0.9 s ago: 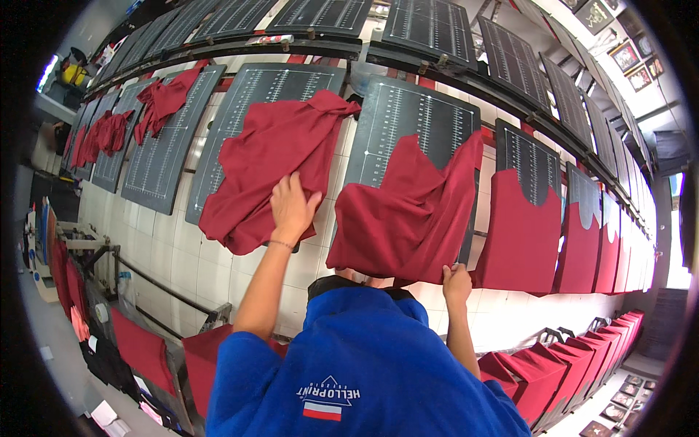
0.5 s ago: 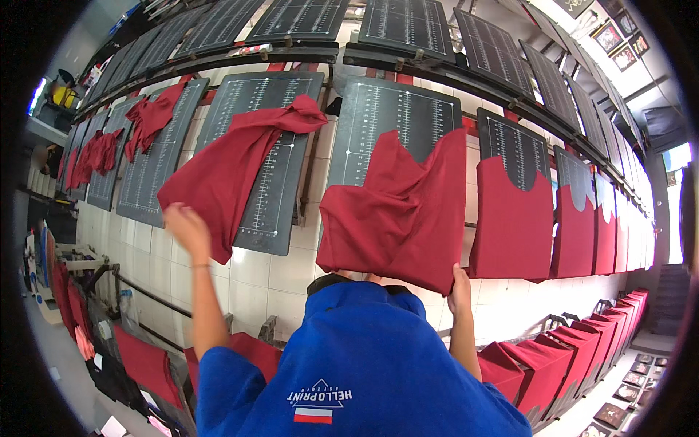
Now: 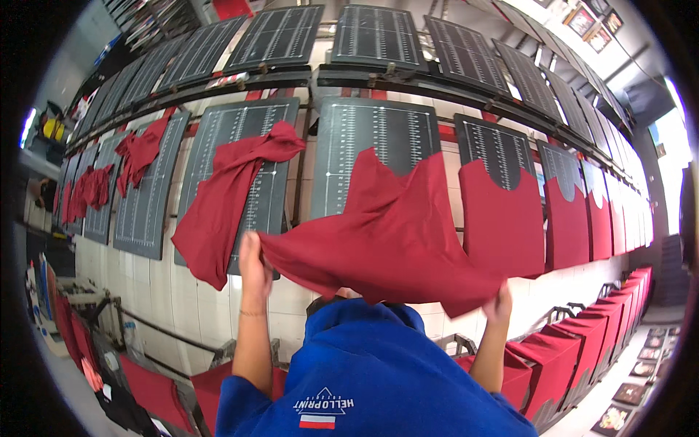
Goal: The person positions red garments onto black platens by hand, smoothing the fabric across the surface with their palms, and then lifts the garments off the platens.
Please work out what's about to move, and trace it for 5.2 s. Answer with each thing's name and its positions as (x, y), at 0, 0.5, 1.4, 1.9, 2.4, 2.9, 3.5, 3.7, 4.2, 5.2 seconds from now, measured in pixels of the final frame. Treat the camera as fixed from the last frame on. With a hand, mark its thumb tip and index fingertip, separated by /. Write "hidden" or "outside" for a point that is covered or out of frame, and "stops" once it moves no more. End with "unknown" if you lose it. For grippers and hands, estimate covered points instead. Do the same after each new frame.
red fabric shirt panel: (388, 243) (405, 128) (377, 214) (369, 236) (375, 237) (374, 238) (373, 229) (373, 228) (371, 236) (371, 227)
left hand: (254, 228)/(263, 232) (181, 88)/(202, 85) (291, 258)/(301, 259) (287, 298)/(293, 304) (298, 275)/(296, 277) (338, 161)/(336, 157) (333, 150)/(326, 149) (334, 149)/(326, 148) (292, 215)/(301, 218) (271, 249)/(266, 249)
right hand: (498, 282)/(491, 264) (597, 182)/(586, 170) (452, 258)/(441, 258) (449, 300)/(446, 302) (452, 272)/(453, 268) (419, 172)/(421, 167) (418, 155)/(420, 154) (417, 155)/(420, 154) (457, 199)/(457, 200) (463, 254)/(464, 258)

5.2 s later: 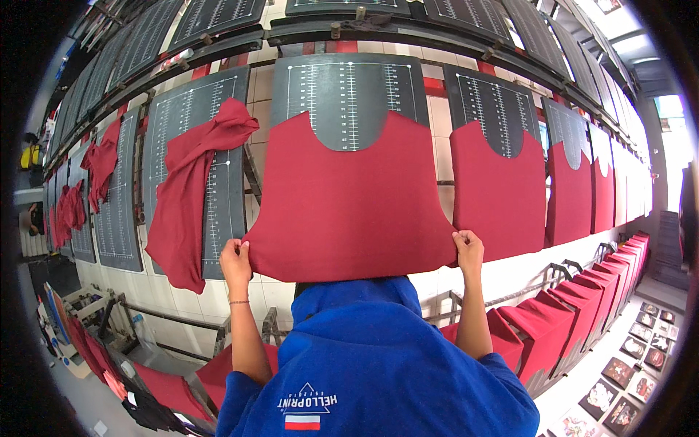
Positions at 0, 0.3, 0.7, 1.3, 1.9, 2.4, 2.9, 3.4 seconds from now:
red fabric shirt panel: (189, 192) (189, 192) (189, 192) (189, 192) (189, 192) (189, 192) (195, 201) (136, 176)
left hand: (244, 242)/(238, 243) (276, 239)/(274, 232) (273, 242)/(285, 239) (298, 275)/(275, 263) (382, 179)/(367, 149) (337, 199)/(325, 166) (156, 245)/(157, 244) (49, 194)/(53, 188)
right hand: (457, 233)/(458, 236) (393, 233)/(399, 211) (333, 252)/(325, 221) (312, 277)/(290, 250) (392, 231)/(391, 197) (286, 256)/(293, 229) (172, 273)/(171, 255) (227, 187)/(221, 170)

